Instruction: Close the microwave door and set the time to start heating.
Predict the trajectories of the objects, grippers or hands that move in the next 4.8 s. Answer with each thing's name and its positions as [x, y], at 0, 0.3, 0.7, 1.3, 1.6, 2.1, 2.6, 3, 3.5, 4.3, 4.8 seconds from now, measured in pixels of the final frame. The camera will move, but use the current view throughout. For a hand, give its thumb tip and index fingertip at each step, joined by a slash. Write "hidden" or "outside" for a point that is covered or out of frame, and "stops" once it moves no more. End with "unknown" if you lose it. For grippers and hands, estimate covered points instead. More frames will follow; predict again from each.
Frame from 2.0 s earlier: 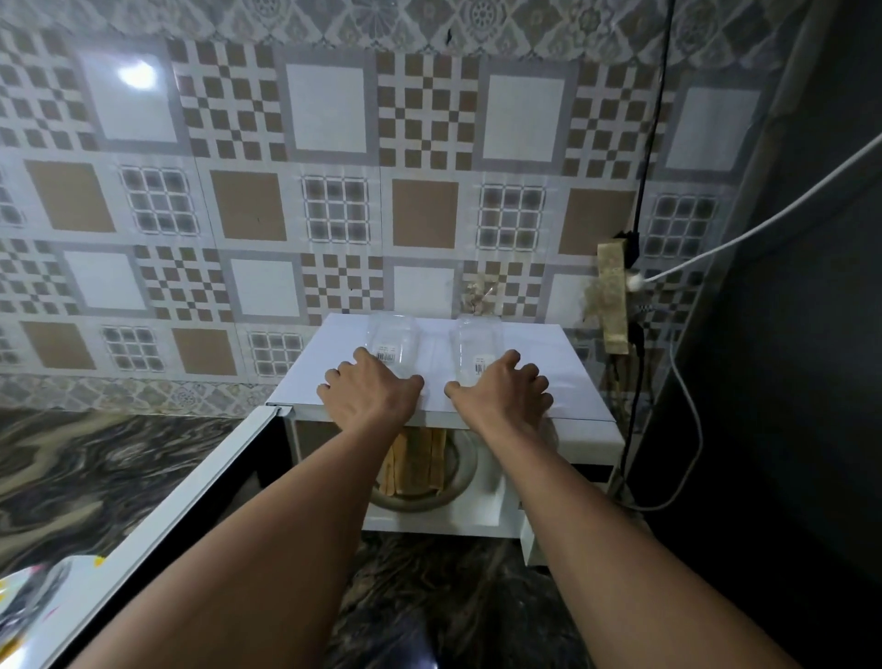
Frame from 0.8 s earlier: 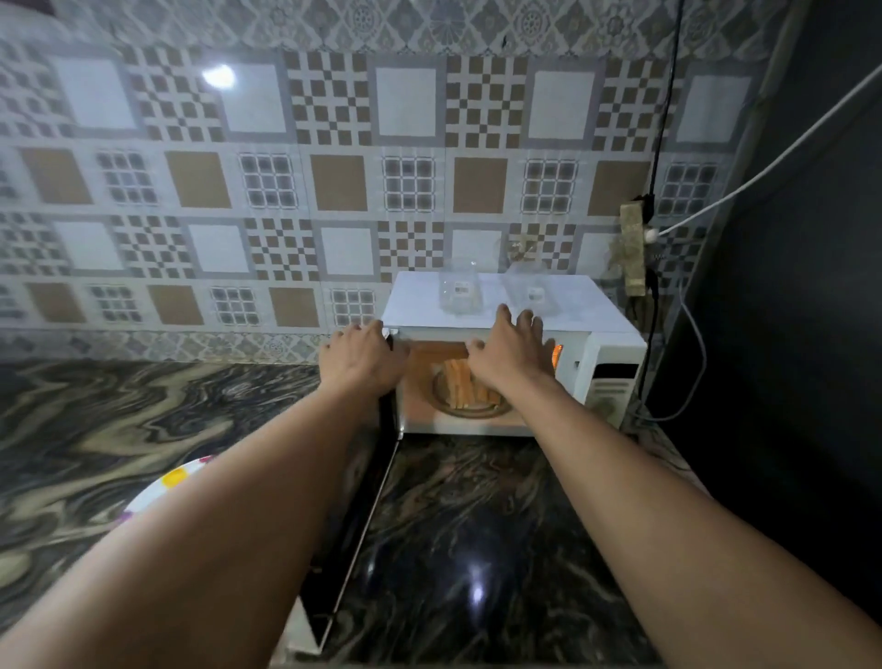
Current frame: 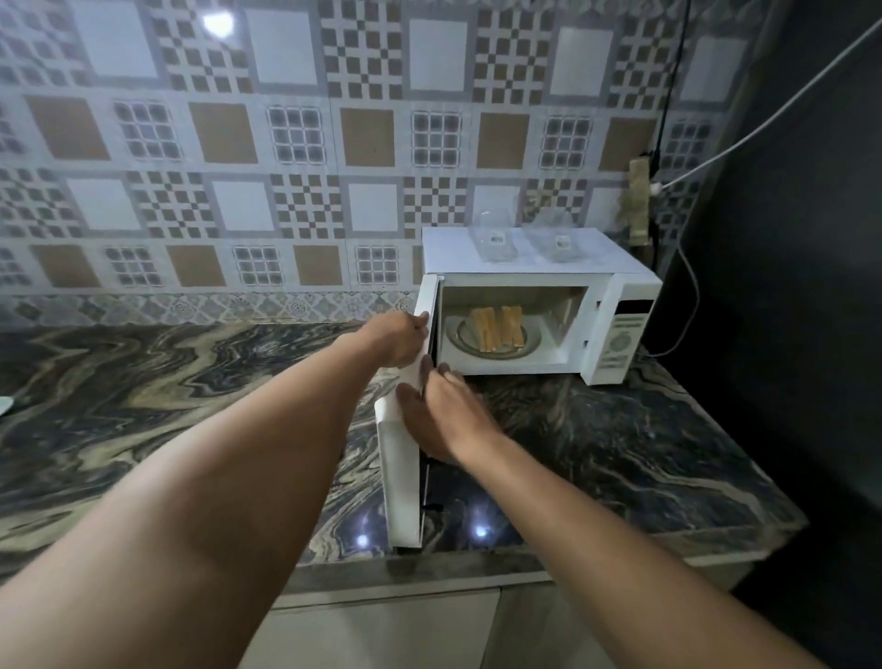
white microwave door with dark window: [409, 414] [445, 415] [488, 398] [520, 350] [518, 336] [513, 331] [509, 332] [506, 334] [507, 331] stops
left hand: [422, 321]/[423, 310] [447, 323]/[442, 310] [496, 327]/[489, 316] [553, 301]/[526, 276] [561, 292]/[530, 262] [558, 285]/[524, 262] [549, 282]/[530, 272] [542, 277]/[522, 276] [560, 297]/[537, 266] [588, 409]/[567, 388] [589, 408]/[568, 387]
right hand: [406, 381]/[419, 375] [445, 393]/[458, 364] [522, 383]/[540, 331] [599, 322]/[602, 279] [579, 300]/[597, 260] [575, 289]/[584, 254] [581, 279]/[579, 261] [585, 278]/[578, 272] [607, 308]/[601, 266] [628, 342]/[646, 320] [625, 341]/[637, 326]

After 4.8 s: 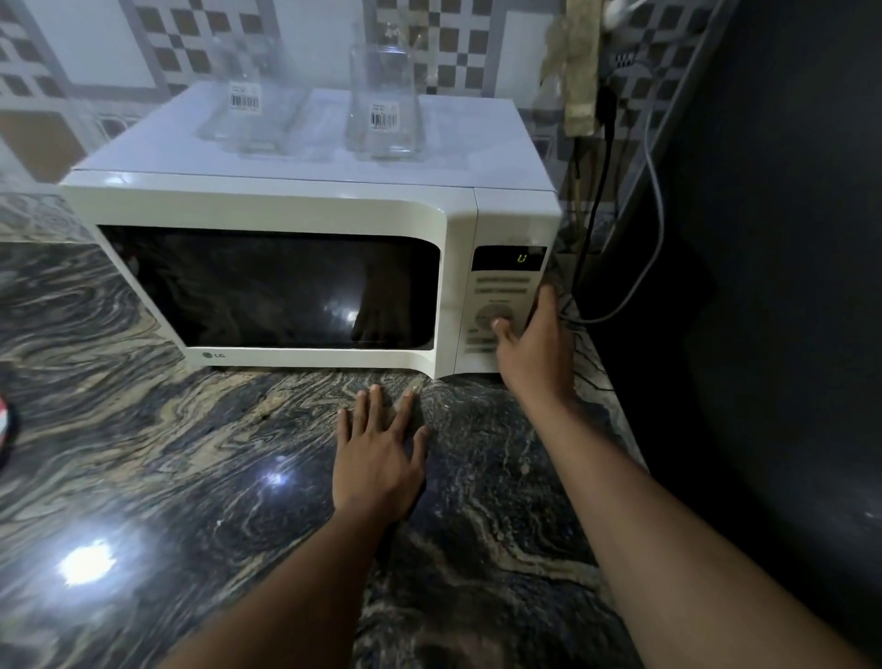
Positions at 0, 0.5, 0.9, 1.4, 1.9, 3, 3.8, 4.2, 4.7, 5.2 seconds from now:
left hand: [425, 425]/[408, 382] [425, 426]/[408, 384] [426, 426]/[407, 385] [423, 442]/[402, 397] [422, 442]/[400, 399] [422, 444]/[401, 400] [422, 446]/[405, 402] [427, 439]/[406, 396] [451, 433]/[435, 389] [451, 432]/[433, 389]
right hand: [499, 317]/[528, 289] [496, 343]/[525, 309] [498, 341]/[526, 311] [478, 444]/[499, 406] [475, 450]/[499, 410] [473, 451]/[495, 411] [473, 452]/[495, 411] [480, 427]/[506, 389] [488, 349]/[515, 340] [487, 348]/[515, 343]

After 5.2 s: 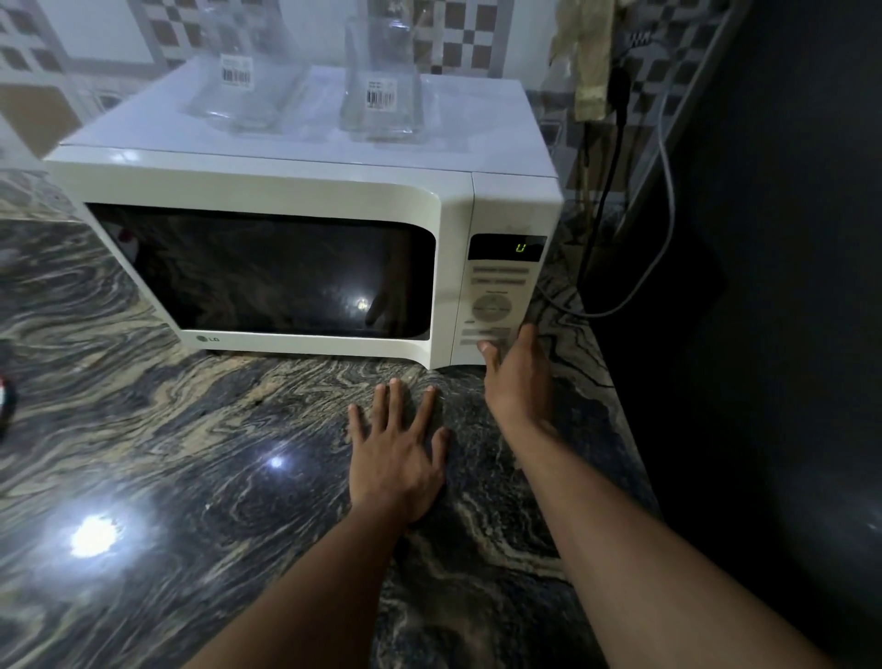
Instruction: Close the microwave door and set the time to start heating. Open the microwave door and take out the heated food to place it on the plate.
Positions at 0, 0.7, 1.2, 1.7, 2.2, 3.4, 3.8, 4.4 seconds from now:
white microwave door with dark window: [273, 268] [273, 268] [276, 269] [279, 268] [282, 273] [274, 288] [269, 306] [199, 413]
left hand: [444, 424]/[428, 379] [450, 308]/[441, 311] [447, 280]/[431, 308] [444, 282]/[438, 307] [443, 283]/[440, 302] [388, 270]/[386, 260] [427, 207]/[434, 202] [219, 360]/[197, 266]
right hand: [485, 339]/[514, 335] [501, 188]/[515, 154] [499, 188]/[506, 146] [502, 189]/[506, 145] [502, 190]/[506, 146] [511, 190]/[498, 151] [487, 182]/[482, 173] [326, 195]/[338, 168]

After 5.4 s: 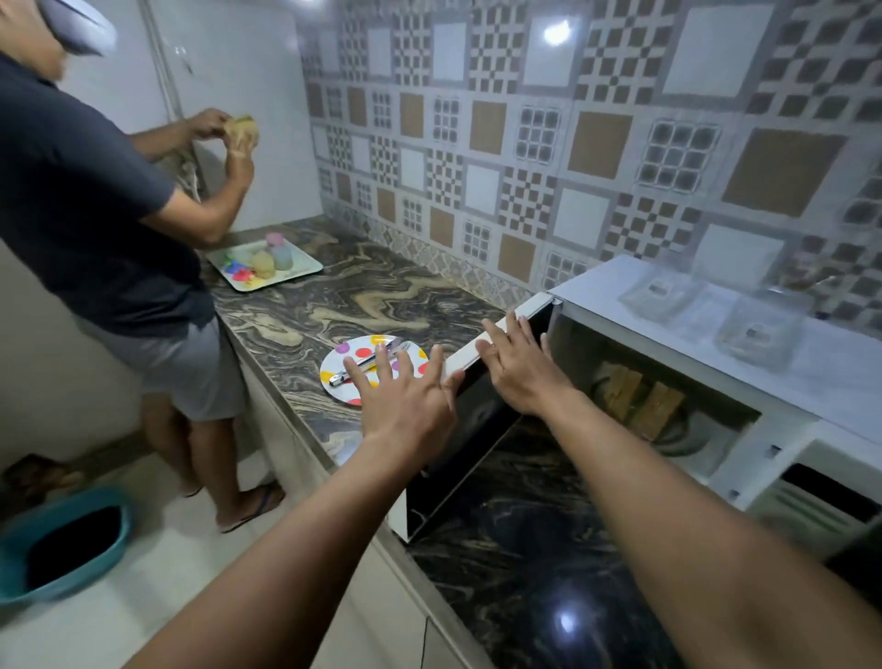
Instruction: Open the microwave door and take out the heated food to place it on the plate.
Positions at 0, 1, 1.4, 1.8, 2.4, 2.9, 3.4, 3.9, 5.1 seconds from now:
white microwave door with dark window: [475, 428] [458, 390] [448, 391] [433, 393] [436, 375] stops
metal tongs: [365, 364] [365, 364] [365, 364] [365, 364] [365, 364] [365, 364] [365, 364] [374, 361] [385, 344]
left hand: [455, 369]/[436, 340] [420, 339]/[403, 316] [408, 312]/[396, 302] [339, 293]/[344, 271] [323, 278]/[330, 257] [337, 313]/[346, 299] [353, 343]/[365, 327] [348, 349]/[356, 336] [360, 338]/[369, 319]
right hand: [480, 342]/[487, 318] [446, 321]/[458, 302] [435, 311]/[452, 301] [400, 284]/[433, 272] [366, 260]/[400, 244] [373, 289]/[404, 281] [360, 341]/[381, 344] [352, 359]/[368, 365] [365, 342]/[375, 354]

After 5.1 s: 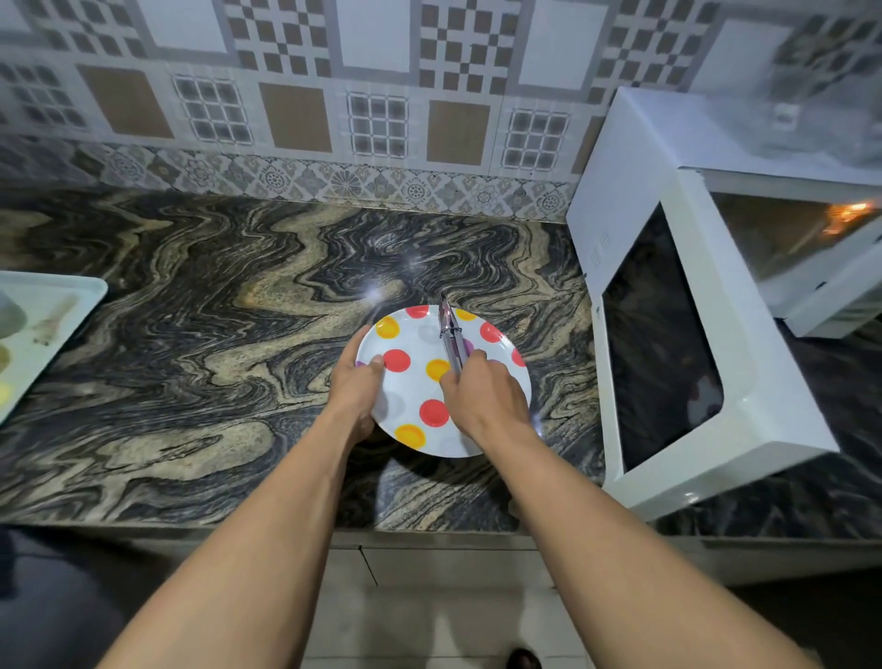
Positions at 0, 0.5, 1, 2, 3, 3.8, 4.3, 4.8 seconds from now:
white polka-dot plate: [441, 381] [444, 374] [502, 492] outside outside [785, 402] [735, 398] [726, 399]
metal tongs: [453, 345] [464, 323] [516, 431] outside outside outside [822, 377] [802, 378]
left hand: [380, 358]/[378, 325] [371, 356]/[345, 315] [392, 473]/[351, 417] outside outside [774, 385]/[758, 369] [721, 378]/[697, 351] [724, 379]/[684, 369]
right hand: [458, 364]/[472, 369] [489, 356]/[498, 346] [593, 510]/[568, 459] outside outside outside [853, 402]/[852, 405] [835, 403]/[834, 393]

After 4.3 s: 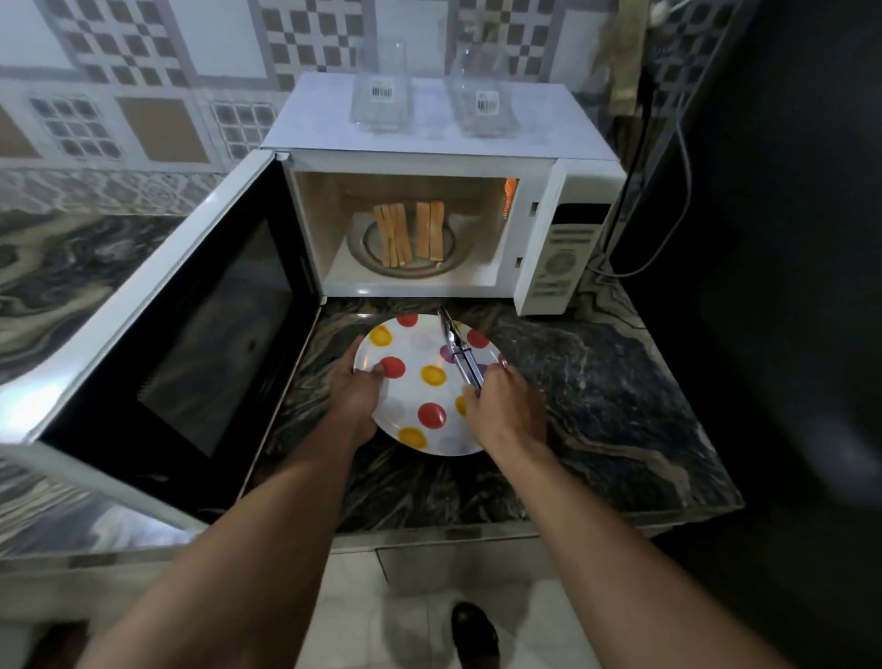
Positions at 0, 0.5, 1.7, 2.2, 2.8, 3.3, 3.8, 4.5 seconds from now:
metal tongs: [463, 356] [457, 358] [455, 307] [445, 294] [450, 305] [454, 277] [435, 243] [433, 239]
left hand: [383, 364]/[370, 339] [397, 366]/[371, 359] [460, 304]/[459, 304] [451, 292]/[455, 299] [385, 372]/[363, 350] [387, 374]/[363, 348] [385, 369]/[358, 344] [384, 369]/[358, 342]
right hand: [471, 380]/[486, 382] [468, 382]/[482, 371] [464, 359]/[461, 360] [454, 344]/[453, 349] [458, 337]/[463, 349] [456, 298]/[468, 310] [434, 266]/[450, 274] [431, 266]/[437, 273]

